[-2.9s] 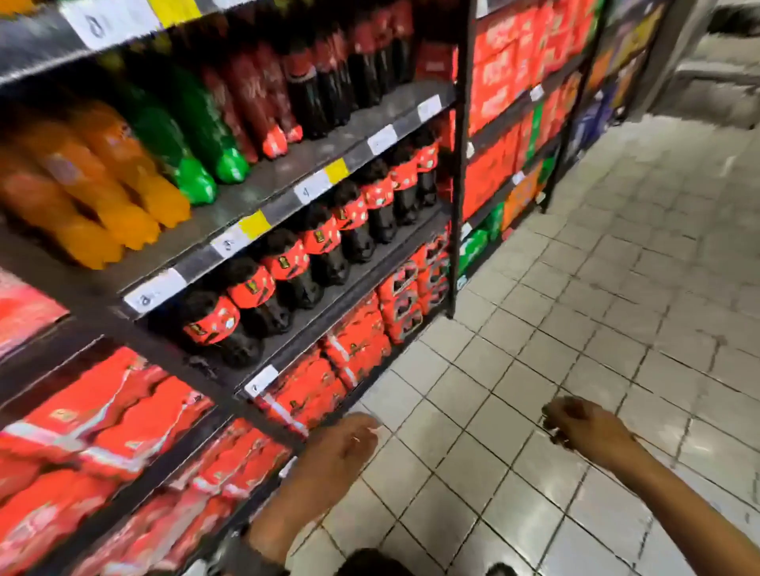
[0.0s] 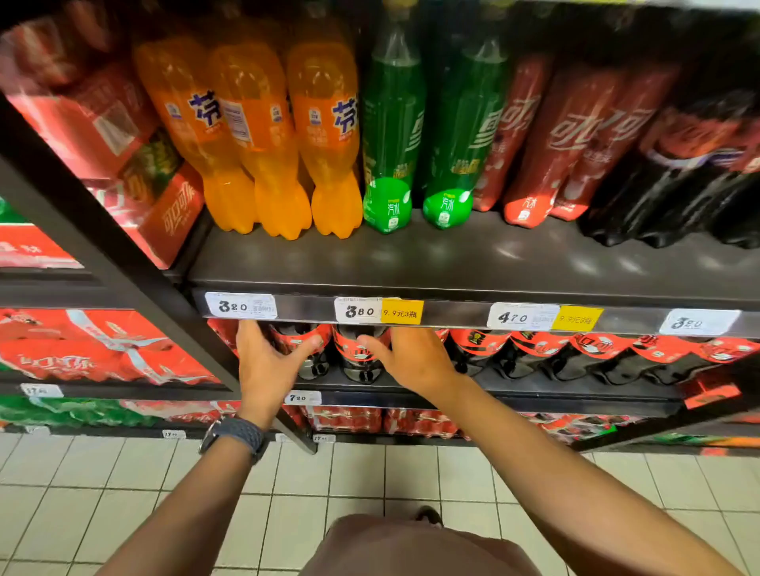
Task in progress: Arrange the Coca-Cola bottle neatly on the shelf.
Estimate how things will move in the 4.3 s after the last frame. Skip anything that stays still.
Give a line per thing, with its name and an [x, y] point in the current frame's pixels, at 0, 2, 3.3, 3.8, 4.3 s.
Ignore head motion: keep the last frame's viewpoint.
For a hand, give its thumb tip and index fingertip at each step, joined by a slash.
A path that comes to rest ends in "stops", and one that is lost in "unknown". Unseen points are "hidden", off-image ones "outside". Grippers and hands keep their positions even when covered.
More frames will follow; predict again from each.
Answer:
large Coca-Cola bottle: [237, 338] [300, 344] stops
large Coca-Cola bottle: [304, 349] [362, 344] [387, 354] stops
large Coca-Cola bottle: [422, 344] [484, 354] [501, 351] [506, 352] [512, 353]
large Coca-Cola bottle: [475, 349] [528, 359] [557, 354] stops
large Coca-Cola bottle: [588, 355] [588, 355] [679, 353] [671, 358] [663, 364]
left hand: [318, 334]/[280, 309] [418, 314]/[414, 323] [579, 320]/[578, 334] unknown
right hand: [366, 337]/[377, 344] [519, 311]/[515, 316] [653, 305]/[637, 315] unknown

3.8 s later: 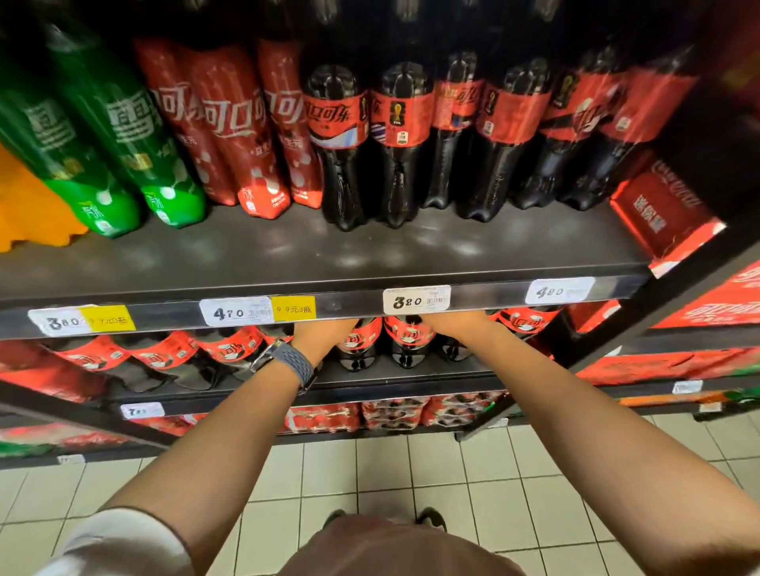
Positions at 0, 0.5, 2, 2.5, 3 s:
large Coca-Cola bottle: [291, 345] [290, 345] [318, 350] stops
large Coca-Cola bottle: [407, 338] [407, 338] hidden [410, 326] [460, 327]
large Coca-Cola bottle: [522, 324] [522, 324] hidden [524, 327] [571, 320]

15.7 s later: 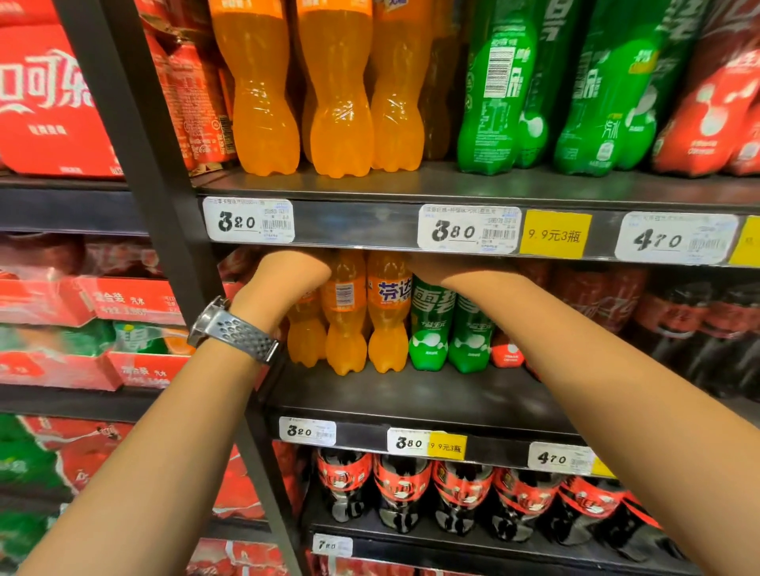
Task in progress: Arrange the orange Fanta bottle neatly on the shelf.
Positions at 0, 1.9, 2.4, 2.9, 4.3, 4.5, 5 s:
orange Fanta bottle: [259, 77] [259, 77] [259, 77] [259, 77] [255, 70] [253, 68] [249, 58]

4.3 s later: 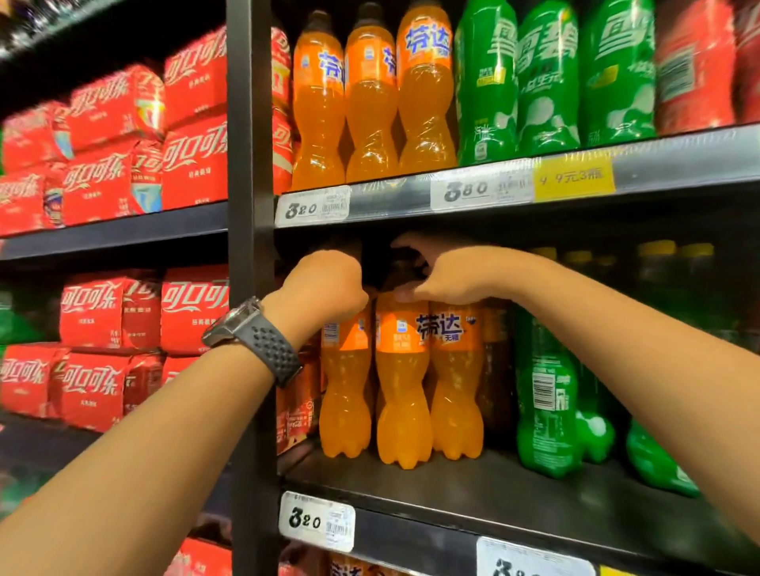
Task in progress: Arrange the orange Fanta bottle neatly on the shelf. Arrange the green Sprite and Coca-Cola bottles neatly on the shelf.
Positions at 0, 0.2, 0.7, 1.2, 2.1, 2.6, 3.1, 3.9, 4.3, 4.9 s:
green Sprite bottle: [547, 378] [547, 378] [547, 378] [547, 378] [547, 378] [547, 378] [544, 373] [522, 369] [511, 371] [508, 371]
green Sprite bottle: [594, 386] [594, 386] [594, 386] [594, 386] [594, 386] [594, 386] [594, 386] [588, 366] [582, 371] [586, 376]
left hand: [356, 289]/[340, 294] [345, 287]/[339, 286] [360, 291]/[336, 292] [356, 285]/[344, 285] [392, 279]/[385, 257] [403, 268]/[408, 239] [590, 258]/[553, 224] [542, 263]/[532, 240] [510, 253]/[511, 247] [513, 253]/[525, 241]
right hand: [388, 294]/[389, 238] [376, 296]/[384, 243] [388, 300]/[387, 239] [380, 292]/[386, 238] [446, 252]/[450, 238] [440, 253]/[447, 237] [594, 253]/[592, 238] [554, 269]/[558, 249] [555, 257]/[566, 257] [553, 256]/[555, 248]

